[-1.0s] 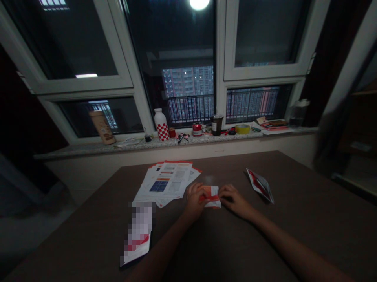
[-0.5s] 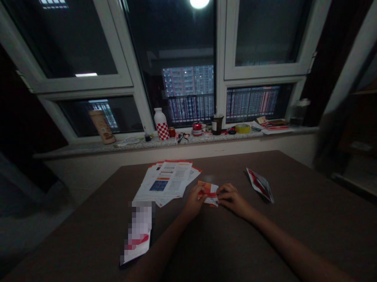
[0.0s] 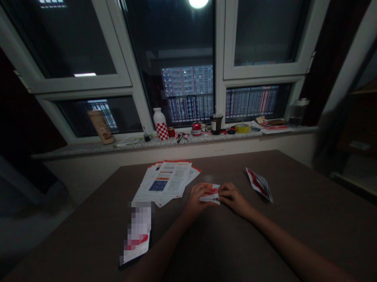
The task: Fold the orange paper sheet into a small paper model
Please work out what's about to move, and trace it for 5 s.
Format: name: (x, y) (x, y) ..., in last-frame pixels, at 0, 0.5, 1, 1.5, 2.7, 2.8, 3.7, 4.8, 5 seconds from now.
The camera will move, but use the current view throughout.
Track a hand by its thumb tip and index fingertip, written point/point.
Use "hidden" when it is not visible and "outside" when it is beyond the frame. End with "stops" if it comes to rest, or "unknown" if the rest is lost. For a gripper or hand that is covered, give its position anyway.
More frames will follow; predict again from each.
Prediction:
left hand: (214, 204)/(212, 194) (211, 199)/(213, 192) (210, 195)/(214, 194) (201, 187)/(197, 177) (207, 199)/(210, 192) (207, 199)/(210, 193) (207, 198)/(209, 195) (211, 201)/(212, 188) (210, 202)/(211, 188)
right hand: (217, 199)/(216, 199) (218, 196)/(216, 197) (218, 197)/(215, 193) (223, 186)/(222, 185) (224, 200)/(215, 200) (223, 202)/(215, 202) (219, 202)/(217, 202) (220, 198)/(213, 189) (221, 199)/(212, 187)

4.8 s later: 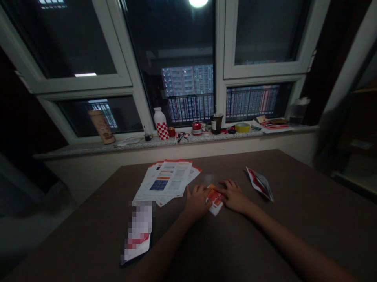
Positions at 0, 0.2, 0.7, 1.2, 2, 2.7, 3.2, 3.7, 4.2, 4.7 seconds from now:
left hand: (211, 200)/(213, 188) (211, 201)/(212, 187) (212, 201)/(212, 193) (211, 200)/(212, 191) (211, 198)/(210, 190) (205, 197)/(208, 189) (204, 197)/(205, 192) stops
right hand: (220, 197)/(213, 188) (221, 198)/(212, 186) (217, 195)/(213, 190) (218, 195)/(213, 187) (220, 194)/(219, 192) (223, 196)/(218, 188) (224, 195)/(219, 189) (224, 194)/(223, 192) (224, 191)/(225, 190) (225, 191)/(228, 190)

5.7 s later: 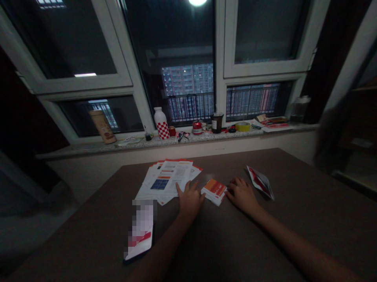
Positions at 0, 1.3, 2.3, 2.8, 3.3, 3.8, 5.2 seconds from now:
left hand: (204, 193)/(203, 193) (213, 199)/(202, 190) (211, 199)/(209, 194) (211, 196)/(209, 197) (208, 192)/(207, 196) (207, 190)/(205, 195) (209, 192)/(209, 192)
right hand: (227, 191)/(229, 190) (223, 201)/(227, 189) (223, 196)/(218, 195) (223, 191)/(222, 193) (223, 193)/(223, 194) (224, 190)/(222, 190) (221, 194)/(218, 192)

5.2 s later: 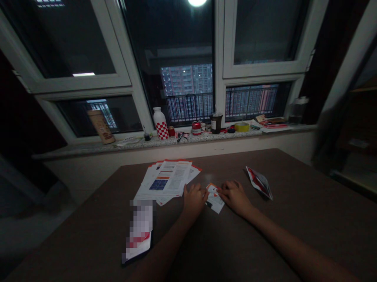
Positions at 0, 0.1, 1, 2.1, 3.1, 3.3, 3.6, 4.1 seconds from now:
left hand: (207, 193)/(207, 193) (208, 193)/(207, 193) (210, 195)/(210, 190) (212, 196)/(210, 189) (203, 199)/(210, 190) stops
right hand: (220, 194)/(217, 192) (220, 194)/(217, 192) (217, 193)/(218, 192) (216, 194)/(220, 189) (227, 196)/(221, 189) stops

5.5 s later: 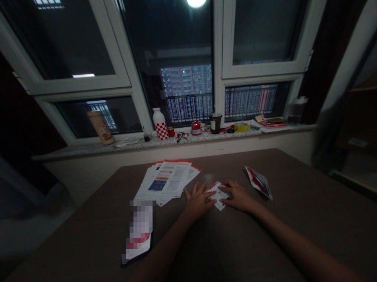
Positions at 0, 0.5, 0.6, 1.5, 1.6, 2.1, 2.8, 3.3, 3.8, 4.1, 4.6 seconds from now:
orange and white folded paper: (218, 195) (219, 195) (219, 195) (219, 195) (219, 196) (219, 196) (217, 195) (215, 192) (219, 178) (215, 186) (215, 190)
left hand: (217, 202)/(216, 193) (216, 202)/(215, 193) (217, 202)/(216, 192) (216, 202)/(216, 193) (216, 202)/(216, 193) (216, 202)/(216, 193) (213, 200)/(208, 189) (203, 189)/(203, 190) (203, 188)/(201, 181) (200, 188)/(201, 180) (206, 197)/(210, 193)
right hand: (221, 201)/(218, 187) (224, 208)/(218, 187) (224, 209)/(218, 187) (222, 190)/(219, 189) (223, 189)/(219, 187) (223, 187)/(218, 182) (222, 194)/(219, 181) (223, 194)/(223, 191) (229, 181)/(229, 181) (224, 191)/(222, 189) (224, 197)/(219, 192)

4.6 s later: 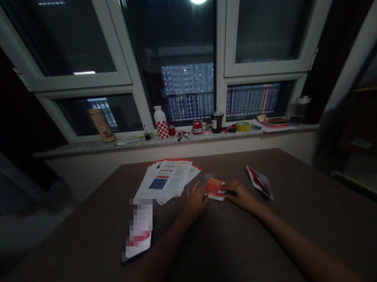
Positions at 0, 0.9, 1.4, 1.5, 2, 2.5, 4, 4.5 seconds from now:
right hand: (225, 196)/(219, 191) (225, 189)/(224, 190) (224, 189)/(224, 190) (224, 188)/(223, 190) (223, 191)/(222, 188) stops

